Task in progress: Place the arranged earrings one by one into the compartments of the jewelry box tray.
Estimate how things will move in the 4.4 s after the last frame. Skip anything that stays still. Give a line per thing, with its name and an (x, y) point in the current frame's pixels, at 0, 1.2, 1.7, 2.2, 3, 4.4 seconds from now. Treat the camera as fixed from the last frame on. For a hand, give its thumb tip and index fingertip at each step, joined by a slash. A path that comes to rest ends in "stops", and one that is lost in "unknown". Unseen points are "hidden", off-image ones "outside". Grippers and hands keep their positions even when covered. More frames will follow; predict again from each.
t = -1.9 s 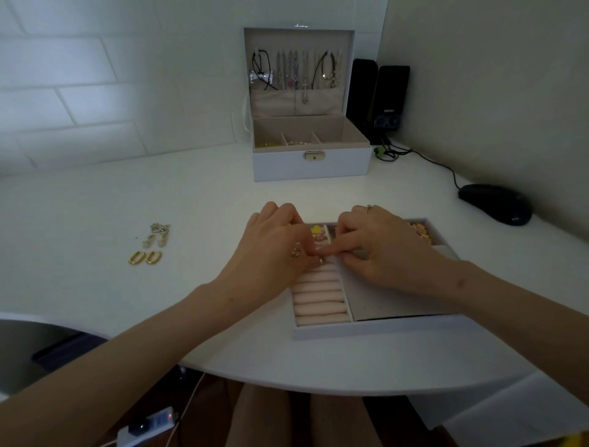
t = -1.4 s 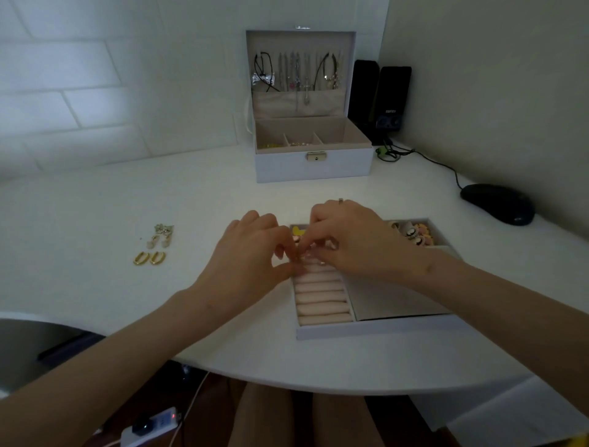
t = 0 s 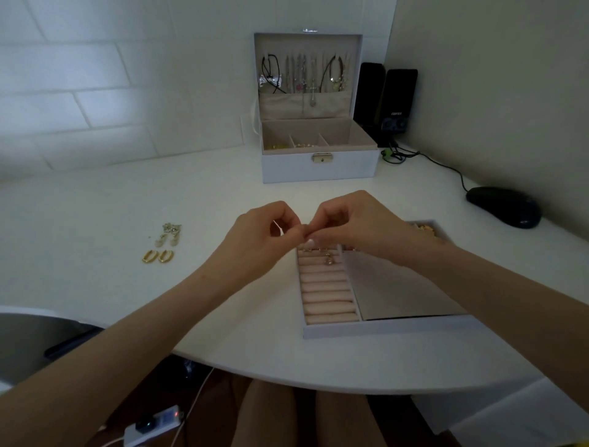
small gold stone earring: (306, 235) (309, 240) (313, 242) (308, 244) (312, 256) (310, 256)
left hand: (304, 226)/(301, 235) (319, 246)/(305, 235) (316, 238)/(313, 234) (311, 239)/(305, 237) (318, 256)/(307, 256) (310, 260)/(299, 261)
right hand: (305, 245)/(304, 239) (316, 244)/(306, 234) (313, 244)/(310, 240) (310, 245)/(310, 241) (309, 253)/(305, 247) (321, 242)/(309, 250)

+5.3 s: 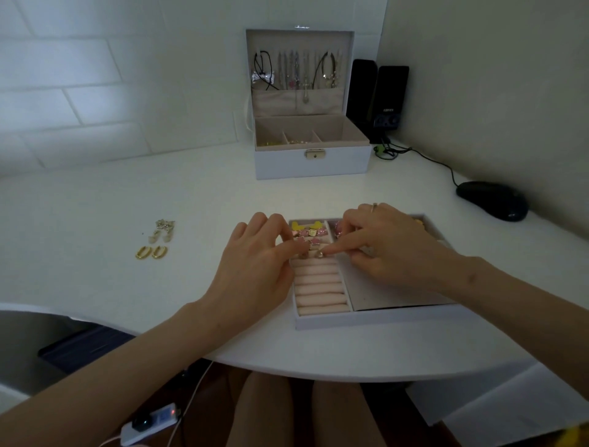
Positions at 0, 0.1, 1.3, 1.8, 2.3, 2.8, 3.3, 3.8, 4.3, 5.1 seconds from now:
sparkly rhinestone earring: (161, 224) (161, 224) (161, 224) (161, 224) (161, 224) (161, 223) (161, 223) (166, 215) (253, 239) (312, 263)
sparkly rhinestone earring: (170, 225) (170, 225) (170, 225) (170, 225) (170, 225) (170, 224) (169, 224) (176, 217) (272, 229) (331, 255)
left hand: (285, 259)/(302, 250) (285, 259)/(299, 252) (292, 252)/(301, 254) (292, 254)/(302, 255) (285, 245)/(296, 245) (184, 207)/(174, 205) (170, 226)/(164, 218) (169, 210)/(167, 208) (258, 234)/(256, 232) (315, 253)/(311, 250)
right hand: (345, 244)/(319, 250) (345, 243)/(316, 246) (348, 241)/(313, 245) (350, 242)/(311, 246) (345, 237)/(310, 237) (245, 223)/(242, 225) (171, 221)/(172, 217) (179, 214)/(179, 211) (269, 226)/(270, 224) (328, 247)/(328, 246)

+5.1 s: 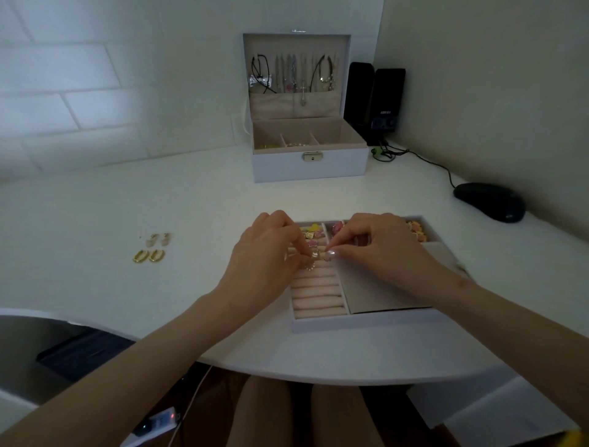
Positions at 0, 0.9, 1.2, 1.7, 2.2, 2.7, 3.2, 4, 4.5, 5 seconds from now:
sparkly rhinestone earring: (328, 257) (324, 262) (326, 261) (325, 263) (324, 263) (323, 261) (319, 262) stops
left hand: (312, 255)/(308, 253) (315, 249)/(310, 242) (308, 242)/(310, 235) (289, 265)/(309, 261) (293, 264)/(312, 264) (274, 260)/(303, 246) (284, 260)/(299, 262) (277, 260)/(305, 259) (282, 261)/(305, 257) (282, 261)/(314, 253)
right hand: (324, 249)/(324, 248) (320, 256)/(322, 252) (327, 245)/(320, 244) (343, 257)/(323, 259) (345, 258)/(318, 256) (352, 255)/(325, 244) (320, 263)/(311, 257) (313, 256)/(321, 259) (319, 253)/(325, 255) (315, 255)/(327, 259)

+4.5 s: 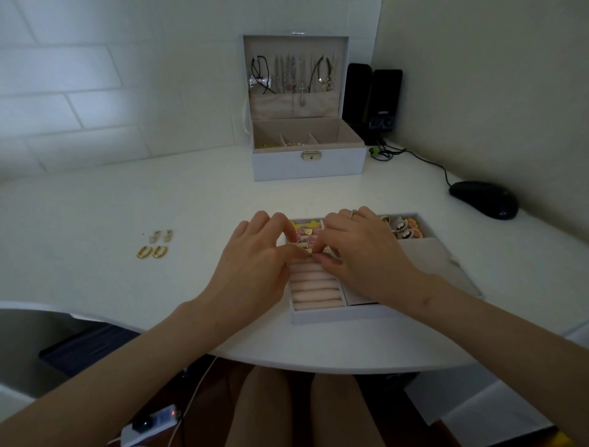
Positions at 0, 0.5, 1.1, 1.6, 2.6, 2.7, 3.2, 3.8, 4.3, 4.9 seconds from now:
pale drop earring: (155, 237) (155, 237) (155, 237) (155, 237) hidden hidden hidden (234, 239) (298, 275) (297, 276)
pale drop earring: (168, 236) (168, 236) (168, 236) (168, 236) (168, 236) (168, 236) (167, 233) (265, 241) (323, 272) (321, 273)
left hand: (281, 255)/(304, 253) (282, 256)/(313, 249) (279, 255)/(307, 250) (284, 258)/(306, 254) (159, 227)/(147, 226) (163, 229)/(151, 227) (162, 226)/(152, 227) (246, 228)/(237, 228) (306, 269)/(306, 267) (306, 268)/(305, 266)
right hand: (318, 249)/(323, 251) (314, 250)/(325, 254) (317, 264)/(312, 264) (332, 252)/(338, 266) (169, 223)/(163, 214) (165, 225)/(158, 219) (171, 229)/(177, 219) (258, 237)/(261, 232) (317, 270)/(313, 264) (310, 268)/(309, 265)

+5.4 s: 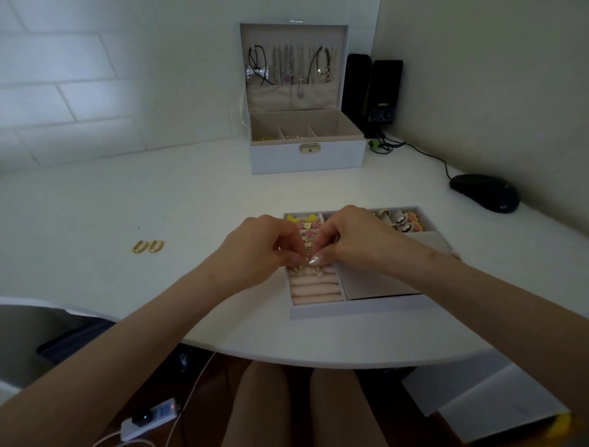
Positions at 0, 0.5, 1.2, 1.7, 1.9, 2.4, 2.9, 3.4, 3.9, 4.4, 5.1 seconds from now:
pale drop earring: (318, 269) (318, 269) (325, 256) (317, 257) (316, 257) (320, 265) (318, 266) (318, 270) (318, 268) (317, 258) (318, 262)
left hand: (304, 259)/(305, 257) (305, 257)/(306, 256) (295, 250)/(298, 246) (299, 252)/(300, 249) (299, 252)/(300, 249) (303, 261)/(306, 258) (302, 260)/(306, 258) (305, 260)/(305, 259) (304, 261)/(301, 255) (305, 258)/(301, 253) (304, 258)/(305, 257)
right hand: (304, 264)/(308, 260) (305, 262)/(306, 257) (317, 246)/(316, 247) (307, 248)/(308, 253) (303, 249)/(305, 252) (308, 254)/(314, 254) (316, 257)/(316, 263) (310, 269)/(310, 264) (309, 265)/(314, 264) (307, 253)/(316, 255) (310, 255)/(319, 258)

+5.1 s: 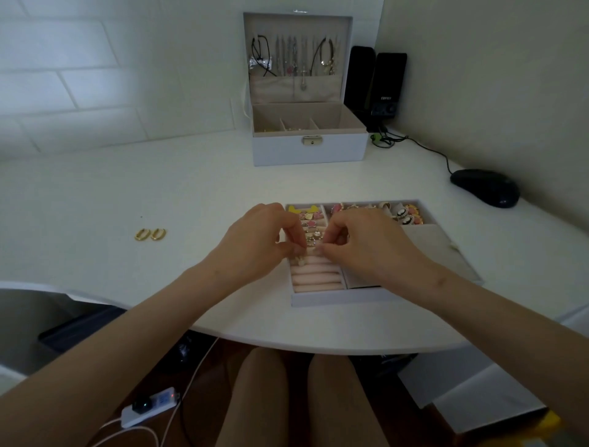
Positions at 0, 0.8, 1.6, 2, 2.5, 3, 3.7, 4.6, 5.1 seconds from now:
gold hoop earring: (142, 235) (142, 235) (142, 235) (144, 235) (147, 235) (161, 237) (304, 262) (310, 269) (313, 272)
gold hoop earring: (158, 234) (158, 234) (158, 234) (158, 235) (158, 236) (170, 233) (313, 258) (323, 269) (325, 271)
left hand: (306, 248)/(307, 246) (300, 238)/(306, 239) (293, 248)/(312, 242) (177, 212)/(168, 209) (150, 234)/(152, 228) (165, 240)/(158, 231) (306, 265)/(309, 259) (306, 272)/(305, 261) (302, 276)/(302, 273)
right hand: (312, 245)/(321, 247) (311, 244)/(321, 251) (309, 248)/(318, 244) (211, 236)/(215, 233) (148, 228)/(159, 217) (172, 224)/(174, 218) (316, 261)/(312, 254) (328, 267)/(325, 265) (332, 274)/(339, 277)

